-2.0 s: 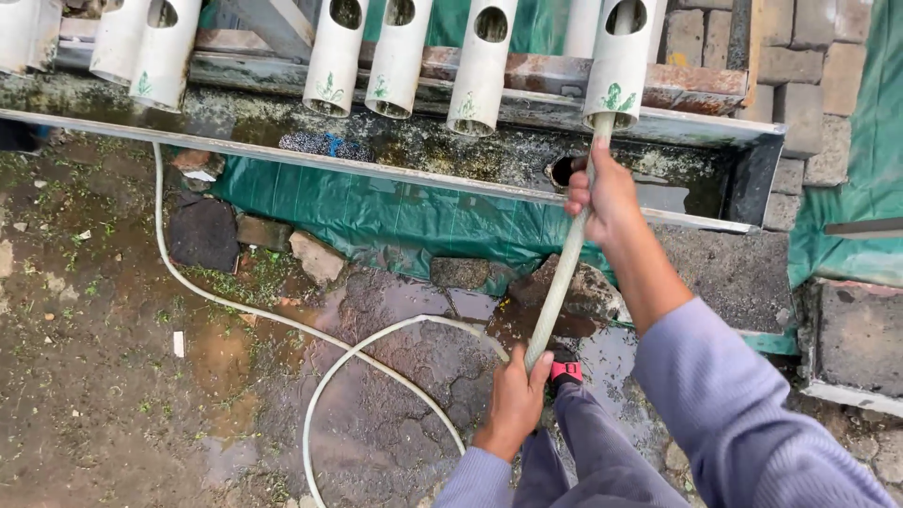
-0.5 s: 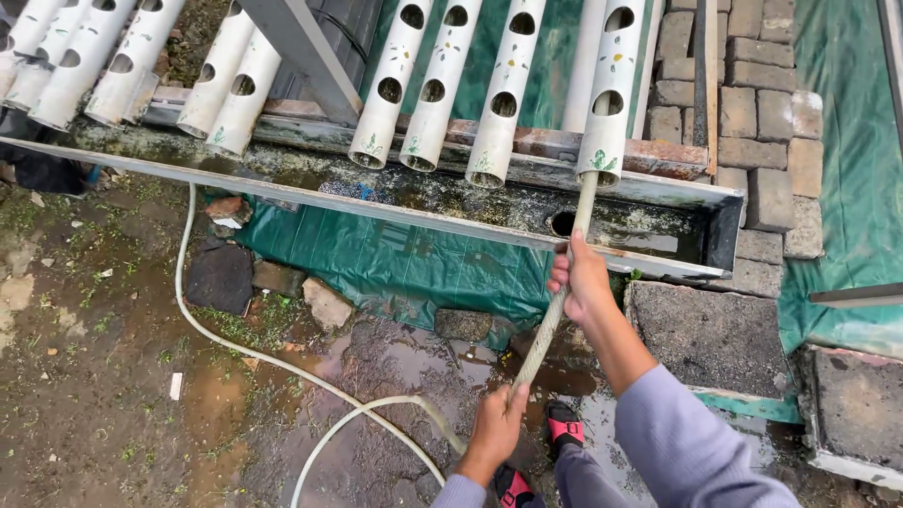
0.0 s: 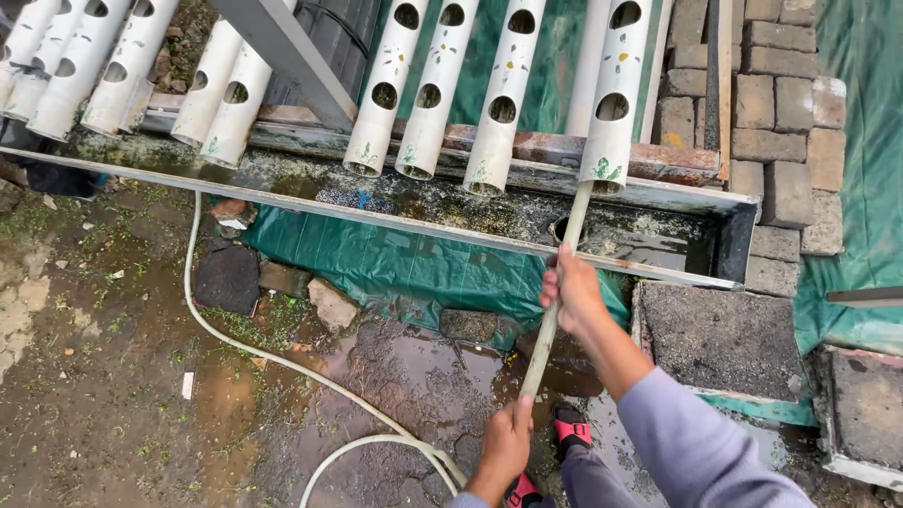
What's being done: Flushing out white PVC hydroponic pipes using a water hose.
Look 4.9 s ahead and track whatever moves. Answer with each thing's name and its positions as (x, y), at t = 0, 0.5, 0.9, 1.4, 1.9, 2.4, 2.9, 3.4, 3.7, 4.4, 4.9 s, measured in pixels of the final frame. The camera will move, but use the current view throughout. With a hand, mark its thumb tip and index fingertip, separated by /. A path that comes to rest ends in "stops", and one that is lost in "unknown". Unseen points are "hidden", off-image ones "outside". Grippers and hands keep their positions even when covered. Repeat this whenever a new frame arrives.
pale green water hose: (540, 353) (573, 343) (538, 293) (556, 407) (582, 348) (572, 333) (573, 379) (578, 338) (560, 306) (568, 303) (566, 334)
left hand: (526, 402)/(526, 428) (515, 507)/(497, 497) (525, 328)/(526, 355) (524, 402)/(543, 430) (525, 483)/(519, 471) (554, 365)/(545, 373) (557, 408)/(553, 413) (537, 468)/(531, 463) (552, 342)/(541, 347) (560, 335)/(547, 344) (526, 330)/(544, 343)
right hand: (566, 247)/(555, 266) (560, 356)/(557, 374) (566, 289)/(536, 294) (594, 320)/(578, 337) (586, 358)/(577, 374) (605, 242)/(592, 260) (592, 285)/(586, 304) (567, 345)/(561, 359) (587, 221)/(577, 238) (594, 224)/(583, 240) (571, 360)/(538, 379)

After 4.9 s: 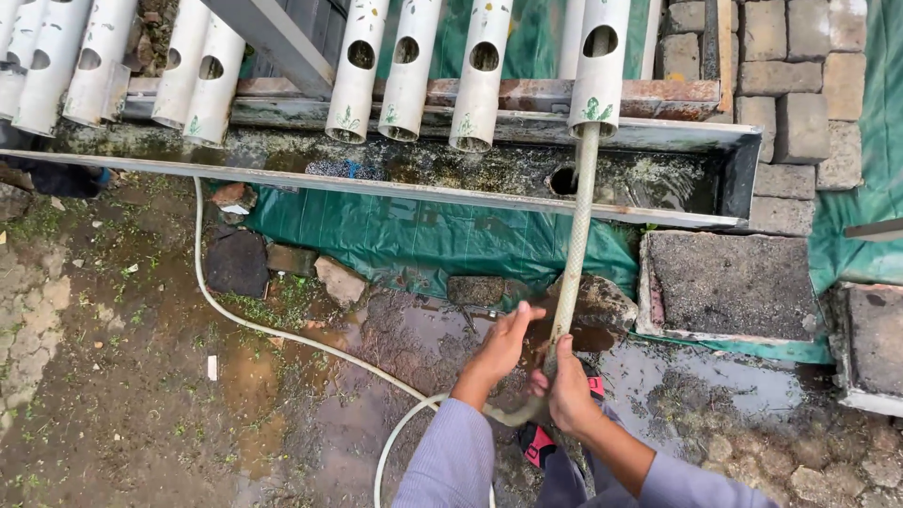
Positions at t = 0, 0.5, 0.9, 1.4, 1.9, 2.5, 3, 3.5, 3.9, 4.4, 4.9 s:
pale green water hose: (563, 313) (544, 301) (534, 381) (570, 326) (550, 288) (530, 273) (562, 301) (535, 367) (543, 286) (543, 394) (541, 348)
left hand: (522, 312)/(543, 324) (543, 332)/(530, 348) (534, 408)/(530, 412) (547, 455)/(540, 447) (544, 318)/(537, 325) (526, 299)/(520, 313) (495, 357)/(514, 373) (531, 391)/(520, 399) (539, 306)/(528, 317) (542, 406)/(531, 412) (538, 371)/(530, 372)
right hand: (568, 338)/(538, 360) (585, 217)/(554, 245) (556, 295)/(534, 318) (566, 340)/(553, 358) (583, 207)/(562, 230) (576, 224)/(546, 235) (552, 311)/(530, 331) (571, 280)/(549, 303) (582, 201)/(559, 226) (562, 300)/(552, 324) (560, 263)/(550, 285)

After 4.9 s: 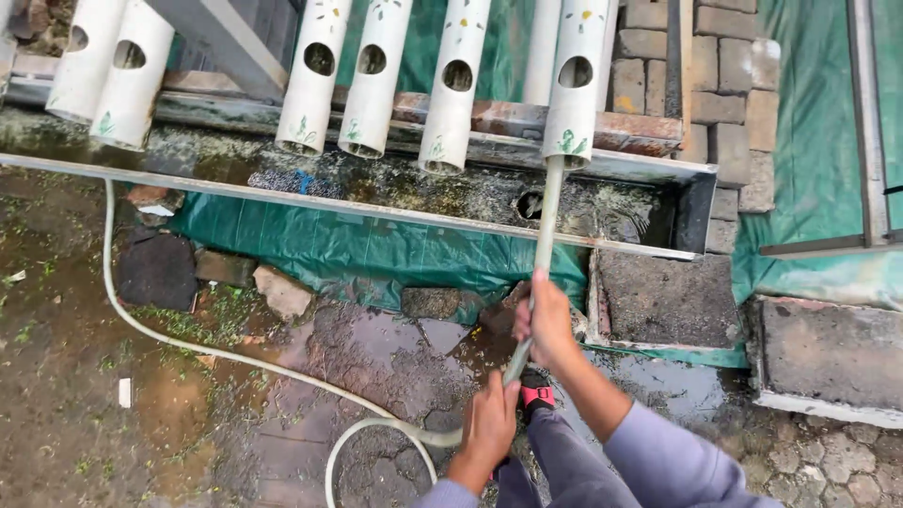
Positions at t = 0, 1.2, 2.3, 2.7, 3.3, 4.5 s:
pale green water hose: (518, 358) (523, 308) (519, 393) (524, 293) (517, 329) (524, 374)
left hand: (514, 382)/(503, 381) (501, 329)/(510, 361) (510, 421)/(500, 432) (521, 323)/(506, 337) (514, 351)/(504, 357) (495, 375)/(516, 411)
right hand: (540, 273)/(528, 295) (563, 216)/(534, 244) (546, 297)/(528, 319) (554, 197)/(530, 221) (547, 226)/(531, 248) (544, 306)/(533, 320)

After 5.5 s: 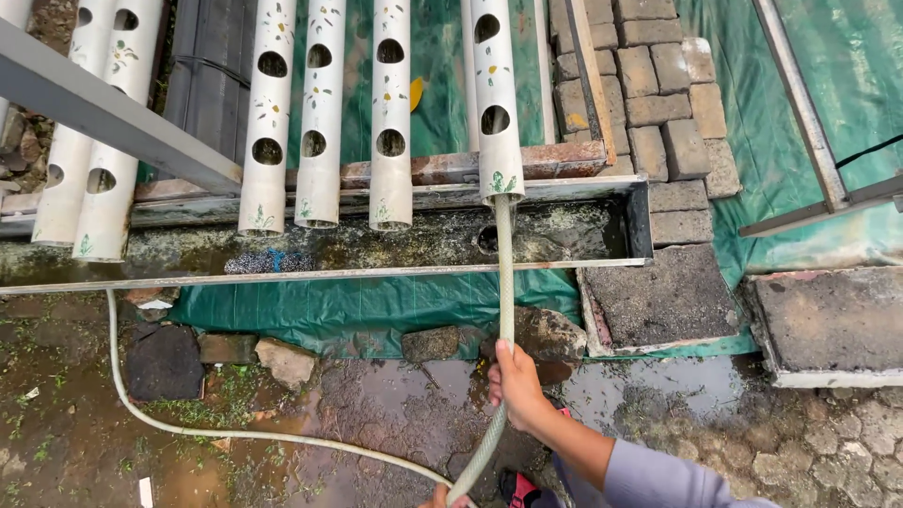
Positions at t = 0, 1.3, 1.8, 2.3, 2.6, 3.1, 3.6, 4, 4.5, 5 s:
pale green water hose: (488, 440) (458, 380) (444, 342) (470, 444) (443, 355) (453, 398) (474, 353) (482, 352) (483, 314) (488, 322)
left hand: (456, 483)/(440, 479) (470, 419)/(460, 426) (422, 458)/(417, 471) outside (395, 463)/(385, 457) outside (460, 450)/(447, 437) (491, 368)/(480, 357) (492, 344)/(476, 337) (507, 422)/(488, 405)
right hand: (500, 341)/(497, 359) (473, 303)/(466, 318) (495, 198)/(479, 218) (496, 308)/(491, 328) (498, 196)/(491, 213) (487, 254)/(482, 270) (451, 377)/(441, 398) (479, 284)/(471, 301) (482, 257)/(474, 280) (483, 338)/(484, 358)

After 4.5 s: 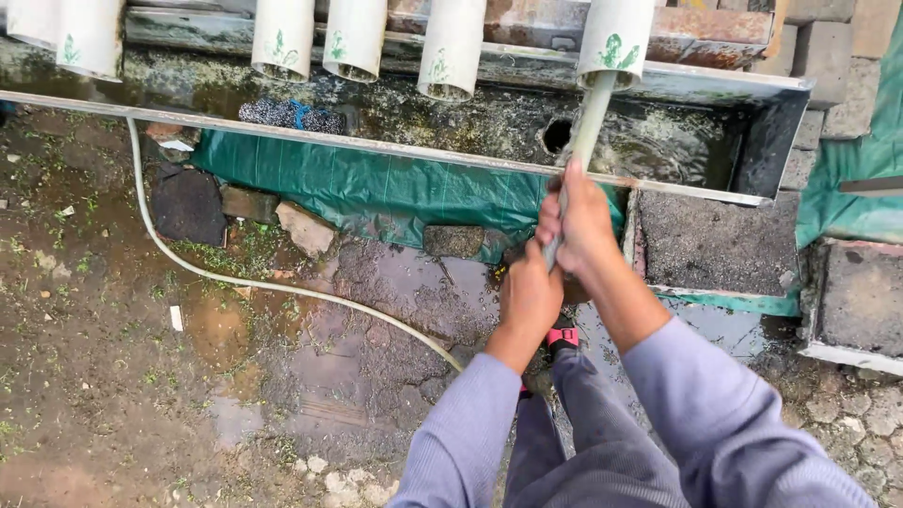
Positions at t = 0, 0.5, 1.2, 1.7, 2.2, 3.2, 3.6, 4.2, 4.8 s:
pale green water hose: (556, 233) (555, 242) (539, 328) (532, 332) (544, 220) (571, 260) (548, 236) (540, 275) (525, 362)
left hand: (558, 268)/(539, 256) (553, 351)/(535, 329) (553, 367)/(544, 371) (532, 360)/(523, 362) (547, 263)/(528, 277) (547, 394)/(540, 389) (550, 279)/(530, 292) (544, 302)/(526, 314) (530, 379)/(513, 386)
right hand: (575, 163)/(555, 190) (551, 262)/(545, 283) (565, 225)/(545, 255) (564, 242)/(544, 261) (592, 98)/(558, 128) (565, 276)/(557, 296) (583, 125)/(565, 153) (576, 158)/(560, 181) (544, 273)/(539, 290)

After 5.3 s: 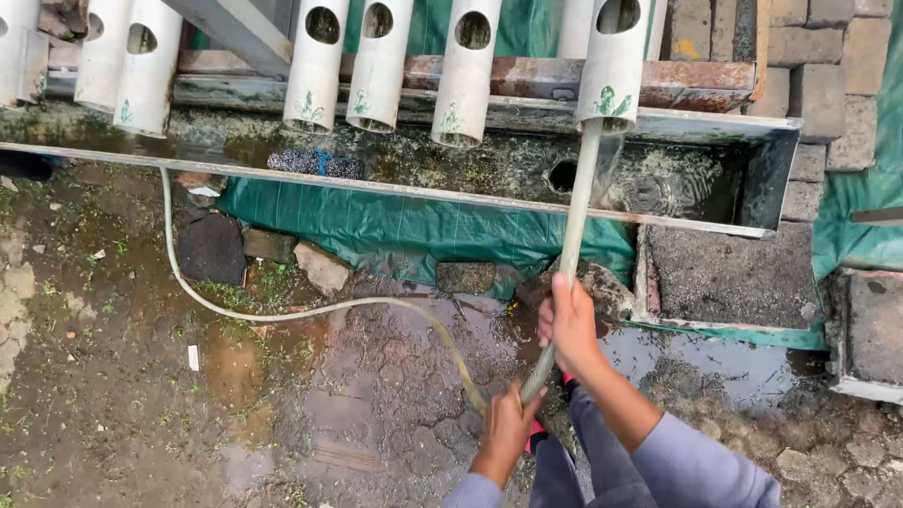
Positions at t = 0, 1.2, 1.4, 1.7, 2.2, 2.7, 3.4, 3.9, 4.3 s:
pale green water hose: (540, 370) (567, 256) (568, 247) (568, 247) (568, 247) (559, 262) (511, 304) (475, 349) (467, 356)
left hand: (544, 391)/(525, 395) (520, 173)/(525, 169) (545, 164)/(543, 163) (566, 165)/(572, 173) (527, 127)/(561, 144) (571, 169)/(582, 192) (508, 355)/(495, 345) (465, 410)/(443, 391) (429, 444)/(416, 441)
right hand: (558, 276)/(552, 294) (591, 213)/(587, 222) (607, 207)/(593, 208) (598, 154)/(584, 152) (566, 139)/(550, 146) (575, 196)/(563, 193) (542, 310)/(528, 306) (499, 280)/(488, 299) (502, 257)/(499, 280)

